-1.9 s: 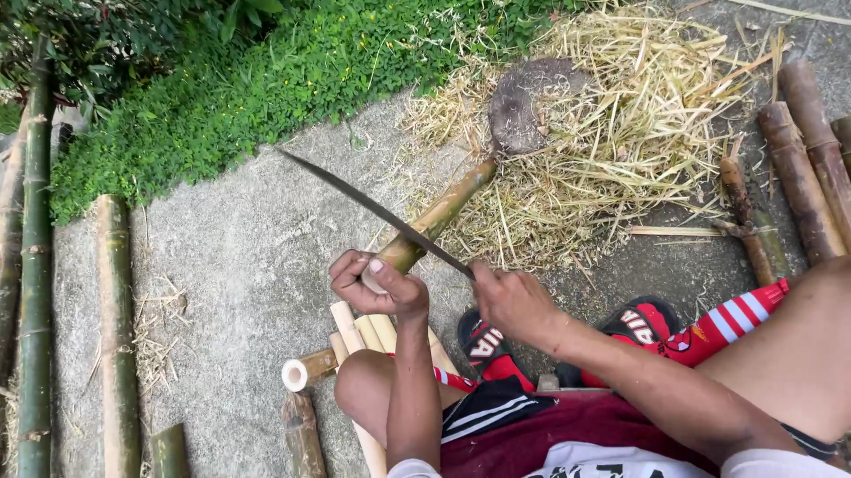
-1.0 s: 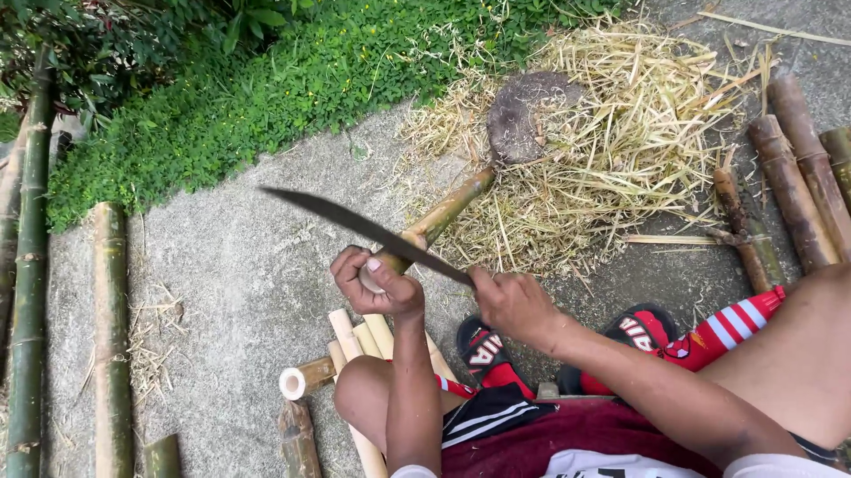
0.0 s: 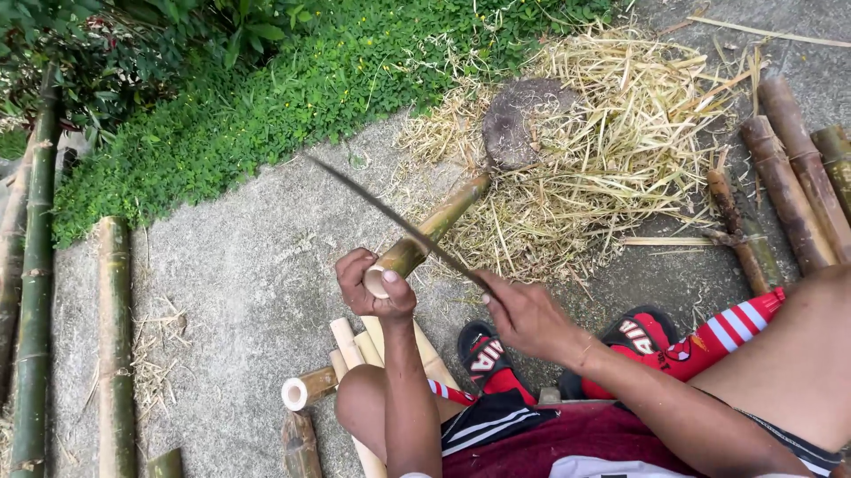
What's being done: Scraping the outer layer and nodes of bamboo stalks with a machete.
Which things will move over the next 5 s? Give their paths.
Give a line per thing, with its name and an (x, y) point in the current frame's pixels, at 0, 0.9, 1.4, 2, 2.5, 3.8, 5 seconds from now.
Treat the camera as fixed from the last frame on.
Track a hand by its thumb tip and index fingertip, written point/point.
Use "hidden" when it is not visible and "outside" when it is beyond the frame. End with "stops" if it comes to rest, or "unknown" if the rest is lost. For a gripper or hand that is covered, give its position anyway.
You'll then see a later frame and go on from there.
long dark machete: (419, 235) (385, 249) (414, 233) (427, 231) (370, 244) (441, 212) (373, 247)
left hand: (385, 272)/(369, 263) (385, 276)/(367, 273) (381, 275)/(365, 269) (385, 272)/(369, 266) (380, 274)/(364, 272) (374, 272)/(362, 269) (385, 286)/(362, 279)
right hand: (492, 299)/(480, 266) (471, 296)/(465, 274) (481, 289)/(476, 268) (488, 294)/(483, 270) (468, 311)/(455, 281) (492, 277)/(489, 267) (473, 303)/(458, 278)

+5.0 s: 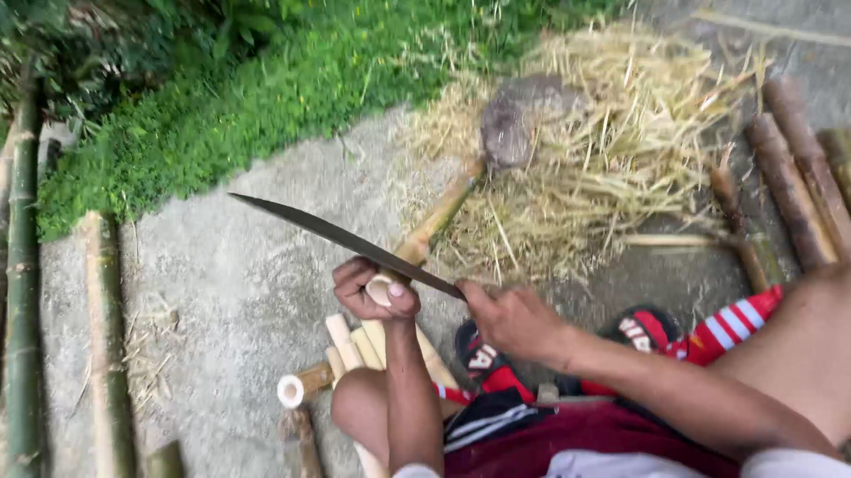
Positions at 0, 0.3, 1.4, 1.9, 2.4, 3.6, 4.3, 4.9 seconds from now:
long dark machete: (379, 255) (382, 254) (432, 246) (384, 267) (459, 221) (530, 258) (373, 277) (356, 285)
short green bamboo stalk: (431, 227) (432, 232) (427, 252) (429, 253) (426, 250) (422, 250) (449, 253) (444, 259)
left hand: (394, 296)/(369, 288) (394, 294)/(367, 284) (371, 287)/(367, 273) (365, 299)/(361, 283) (365, 303)/(361, 287) (366, 281)/(359, 273) (401, 302)/(385, 298) (392, 312)/(380, 305)
right hand: (482, 312)/(466, 286) (483, 310)/(473, 287) (500, 288)/(498, 279) (482, 304)/(474, 290) (507, 275)/(505, 267) (552, 304)/(552, 306) (478, 340)/(469, 310) (478, 342)/(465, 316)

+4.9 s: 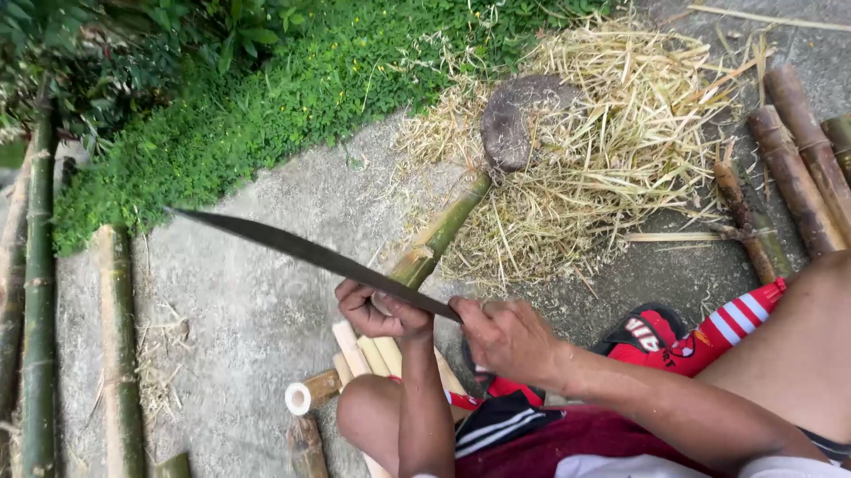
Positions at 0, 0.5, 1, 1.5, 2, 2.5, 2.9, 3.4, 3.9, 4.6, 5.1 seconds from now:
long dark machete: (348, 268) (382, 252) (428, 220) (384, 249) (372, 260) (394, 247) (374, 258) (398, 239) (450, 233) (396, 228) (400, 232)
left hand: (383, 292)/(373, 287) (372, 278)/(364, 279) (370, 283)/(362, 284) (380, 281)/(367, 284) (376, 281)/(362, 283) (369, 282)/(357, 286) (369, 282)/(356, 286) (364, 281)/(350, 286) (376, 276)/(354, 284) (370, 279)/(351, 289) (362, 278)/(346, 289)
right hand: (472, 318)/(458, 293) (473, 306)/(466, 283) (490, 292)/(489, 277) (476, 311)/(470, 288) (479, 304)/(475, 291) (481, 291)/(482, 285) (477, 300)/(471, 279) (485, 286)/(484, 274) (504, 280)/(500, 266) (484, 282)/(475, 266) (484, 280)/(480, 269)

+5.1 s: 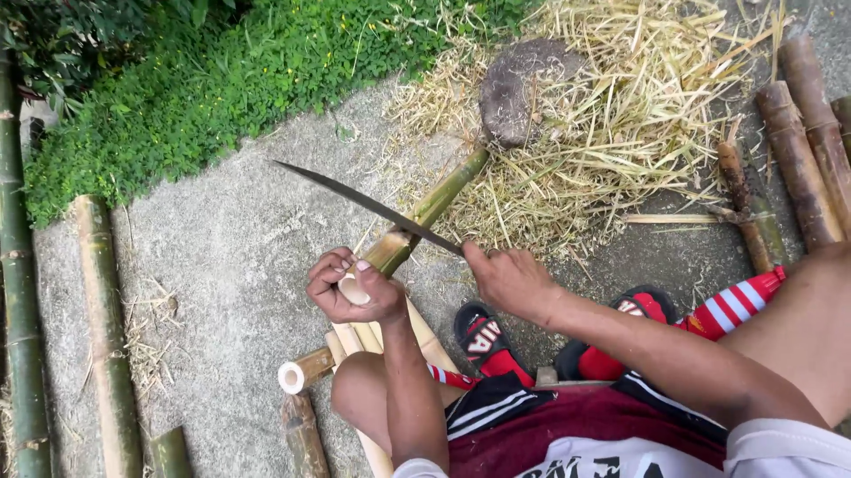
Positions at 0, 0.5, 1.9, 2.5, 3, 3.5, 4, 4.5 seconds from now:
long dark machete: (395, 218) (416, 195) (407, 207) (418, 215) (520, 203) (641, 281) (650, 304) (624, 165)
short green bamboo stalk: (418, 222) (416, 217) (411, 220) (411, 229) (405, 214) (367, 193) (479, 156) (526, 151)
left hand: (359, 267)/(341, 279) (362, 269)/(345, 278) (349, 266)/(334, 278) (346, 265)/(331, 275) (367, 224)/(335, 240) (398, 202)/(351, 184) (487, 186)/(460, 149) (524, 175)/(509, 154)
right hand: (482, 267)/(478, 256) (491, 259)/(483, 244) (480, 267)/(478, 256) (495, 256)/(487, 245) (561, 246)/(557, 235) (657, 312)/(654, 308) (622, 271)/(621, 276) (640, 178)/(638, 159)

